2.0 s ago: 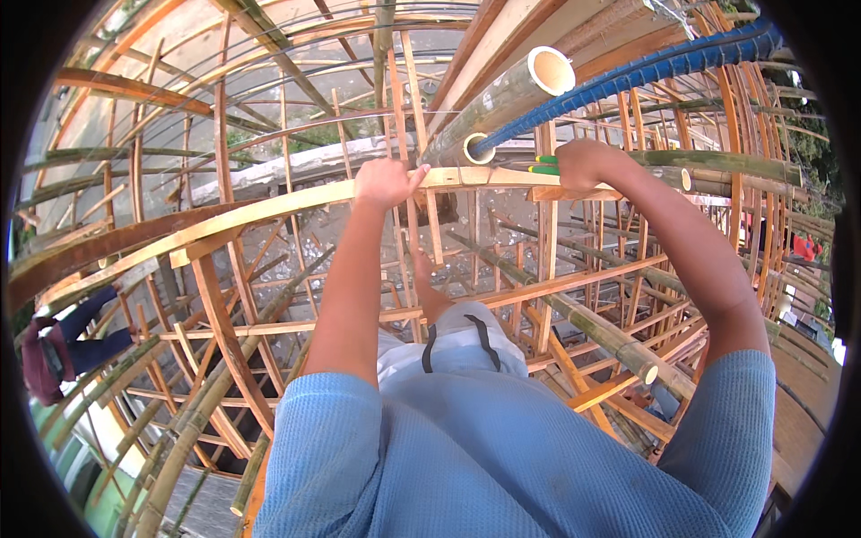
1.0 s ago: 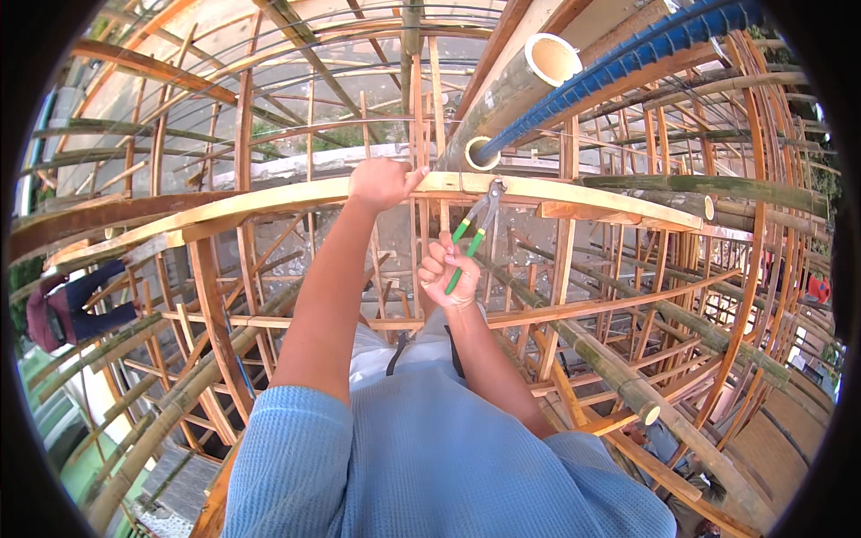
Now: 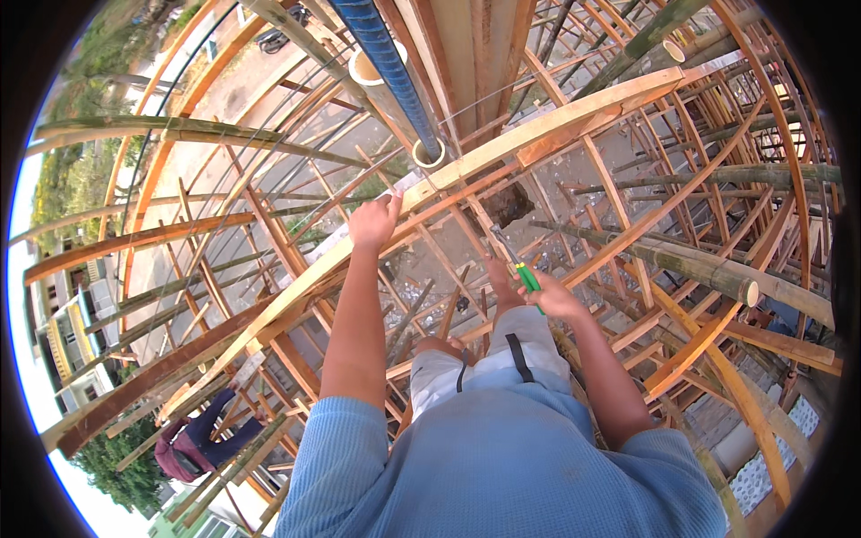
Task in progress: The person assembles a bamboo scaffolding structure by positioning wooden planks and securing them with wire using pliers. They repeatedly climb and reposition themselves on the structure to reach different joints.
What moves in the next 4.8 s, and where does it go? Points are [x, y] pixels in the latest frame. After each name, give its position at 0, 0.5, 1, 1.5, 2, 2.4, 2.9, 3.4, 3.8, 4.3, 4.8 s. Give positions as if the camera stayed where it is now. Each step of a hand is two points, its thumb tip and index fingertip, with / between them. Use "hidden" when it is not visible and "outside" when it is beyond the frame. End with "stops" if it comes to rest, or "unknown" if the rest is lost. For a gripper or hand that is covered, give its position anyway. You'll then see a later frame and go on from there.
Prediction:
green-handled pliers: [519, 266] [495, 250] [543, 253] [538, 247] [491, 256] [485, 248] [489, 239] [477, 234] [488, 219] [497, 221] [489, 232]
left hand: [399, 193]/[391, 204] [395, 195]/[389, 198] [425, 170]/[423, 173] [423, 173]/[425, 177] [424, 172]/[428, 175] [410, 178]/[403, 182] [405, 187]/[397, 202] stops
right hand: [524, 299]/[514, 276] [504, 285]/[488, 258] [546, 283]/[535, 266] [544, 277]/[532, 263] [505, 287]/[489, 262] [497, 279]/[481, 252] [499, 271]/[482, 247] [492, 268]/[473, 237] [505, 241]/[481, 224] [503, 238]/[496, 237] [503, 244]/[483, 235]

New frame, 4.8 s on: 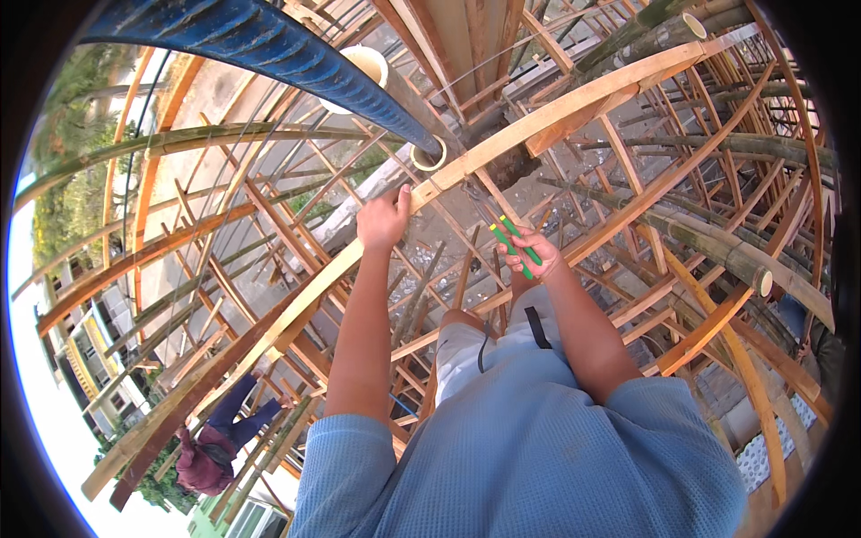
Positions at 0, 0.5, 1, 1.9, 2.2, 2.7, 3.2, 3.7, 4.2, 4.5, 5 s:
green-handled pliers: [499, 225] [470, 240] [485, 237] [515, 197] [516, 200] [510, 209] [511, 207] [503, 200] [509, 210] [498, 213] [504, 234]
left hand: [406, 188]/[399, 200] [402, 190]/[394, 205] [399, 190]/[391, 207] [412, 185]/[403, 202] [413, 184]/[404, 201] [411, 185]/[403, 200] [412, 183]/[405, 199] [506, 196]/[494, 201] [497, 184]/[498, 187] [492, 191]/[497, 202] [489, 194]/[492, 215]
right hand: [515, 237]/[493, 227] [479, 256]/[457, 241] [493, 259]/[479, 244] [542, 218]/[521, 191] [537, 218]/[520, 193] [524, 231]/[516, 210] [528, 224]/[530, 202] [520, 213]/[528, 203] [524, 238]/[523, 229] [504, 246]/[514, 235] [504, 257]/[504, 257]

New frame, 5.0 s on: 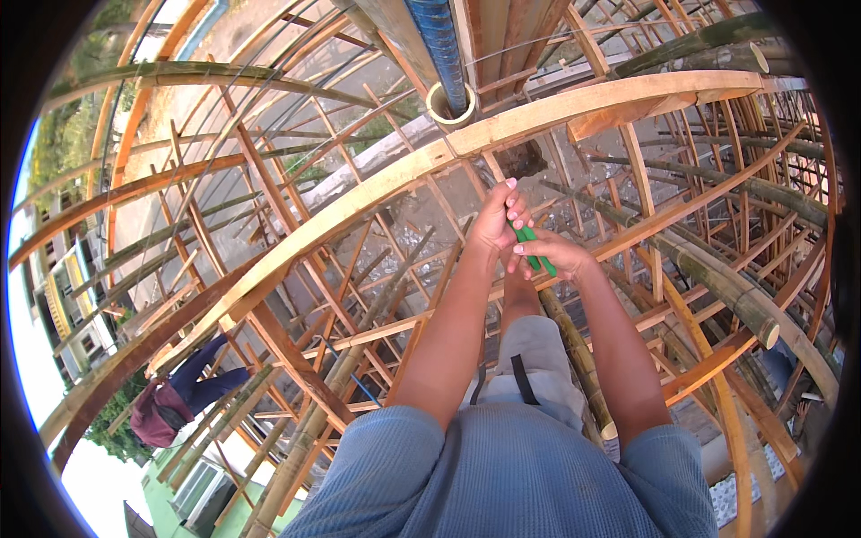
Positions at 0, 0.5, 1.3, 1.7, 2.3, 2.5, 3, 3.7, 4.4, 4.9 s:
green-handled pliers: [518, 226] [499, 216] [504, 215] [496, 213] [555, 268] [561, 261] [565, 273] [573, 276] [566, 272] [587, 267]
left hand: [509, 175]/[508, 201] [512, 174]/[505, 196] [492, 177]/[507, 204] [438, 179]/[465, 173] [468, 156]/[477, 169] [456, 164]/[457, 184] [423, 130]/[412, 129] [389, 124]/[413, 149] [379, 313]/[382, 343] [441, 312]/[434, 302]
right hand: [513, 253]/[511, 253] [494, 255]/[514, 236] [500, 245]/[512, 230] [497, 235]/[505, 225] [553, 287]/[547, 283] [559, 282]/[554, 281] [561, 292]/[554, 291] [569, 291]/[560, 293] [564, 287]/[556, 293] [588, 283]/[581, 289]

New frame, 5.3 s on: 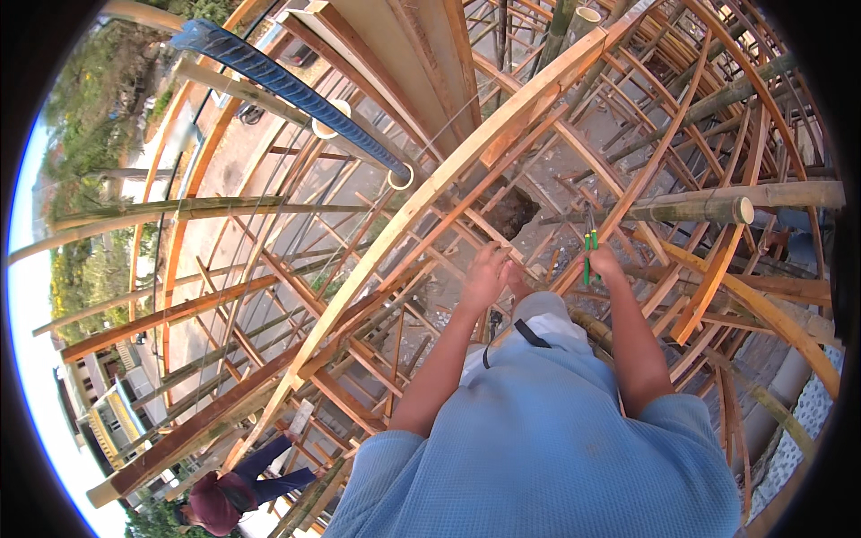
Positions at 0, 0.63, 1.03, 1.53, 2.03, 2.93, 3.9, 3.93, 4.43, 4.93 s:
green-handled pliers: [591, 238] [577, 215] [569, 202] [536, 234] [566, 109] [554, 89] [542, 84] [542, 84] [547, 82] [638, 98]
left hand: [507, 268]/[503, 250] [411, 367]/[413, 369] [449, 389]/[453, 390] [386, 374]/[392, 371] [472, 165]/[464, 149] [483, 157]/[463, 149] [486, 162]/[467, 156] [486, 160]/[468, 154] [490, 158]/[473, 153] [486, 160]/[466, 157]
right hand: [587, 253]/[582, 255] [590, 261]/[595, 261] [571, 209]/[570, 212] [542, 244]/[538, 238] [565, 134]/[557, 123] [553, 105]/[552, 99] [533, 94]/[536, 87] [533, 92]/[537, 85] [537, 93]/[539, 85] [643, 118]/[633, 111]

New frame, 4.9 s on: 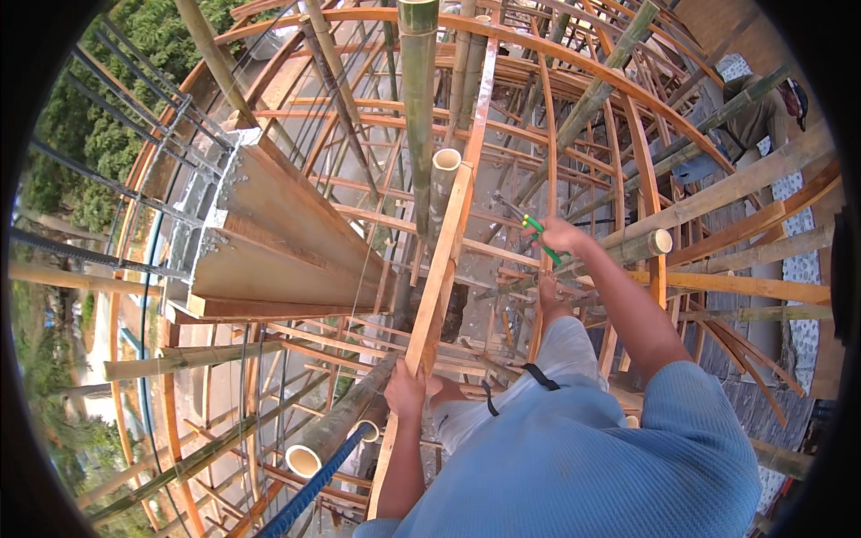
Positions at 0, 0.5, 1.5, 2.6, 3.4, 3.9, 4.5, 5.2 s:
green-handled pliers: [526, 222] [519, 157] [511, 164] [514, 173] [512, 179] [514, 164] [507, 160] [508, 161]
right hand: [540, 243]/[526, 236] [537, 165]/[531, 160] [538, 162]/[515, 163] [521, 180]/[533, 178] [530, 180]/[527, 177] [528, 166]/[518, 142] stops

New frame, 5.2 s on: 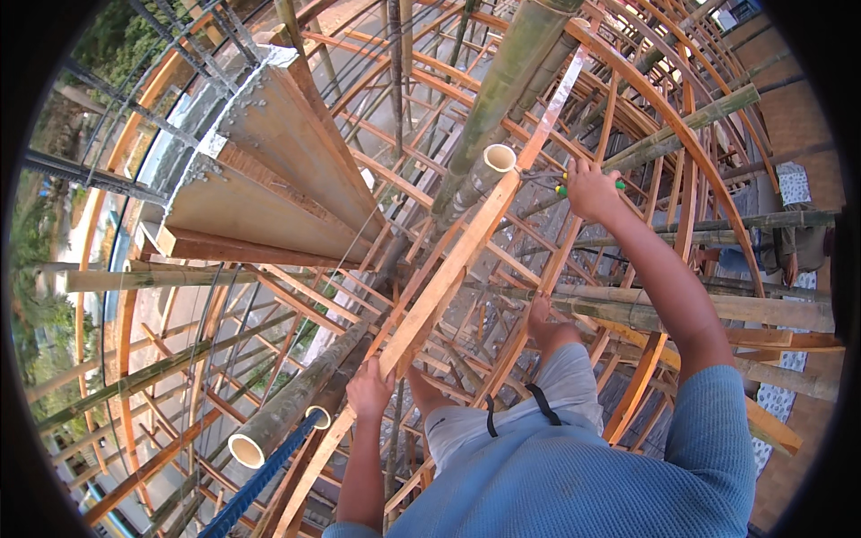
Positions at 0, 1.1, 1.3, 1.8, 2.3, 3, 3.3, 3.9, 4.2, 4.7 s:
green-handled pliers: [562, 183] [563, 179] [562, 190] [555, 208] [557, 216] [551, 218] [552, 221] [553, 219] [546, 215] [531, 232]
left hand: [392, 371]/[375, 363] [423, 345]/[407, 330] [546, 202]/[544, 213] [540, 186]/[541, 192] [538, 182]/[539, 189] [542, 181]/[546, 199] [545, 182]/[547, 197] [535, 182]/[541, 196] [541, 182]/[542, 194] [537, 192]/[533, 209]
right hand: [580, 190]/[577, 160] [578, 184]/[577, 170] [576, 195]/[575, 183] [569, 229]/[569, 228] [571, 235]/[573, 238] [561, 249]/[580, 226] [564, 231]/[558, 242] [565, 228]/[555, 241] [553, 236]/[547, 245] [536, 242]/[521, 252]

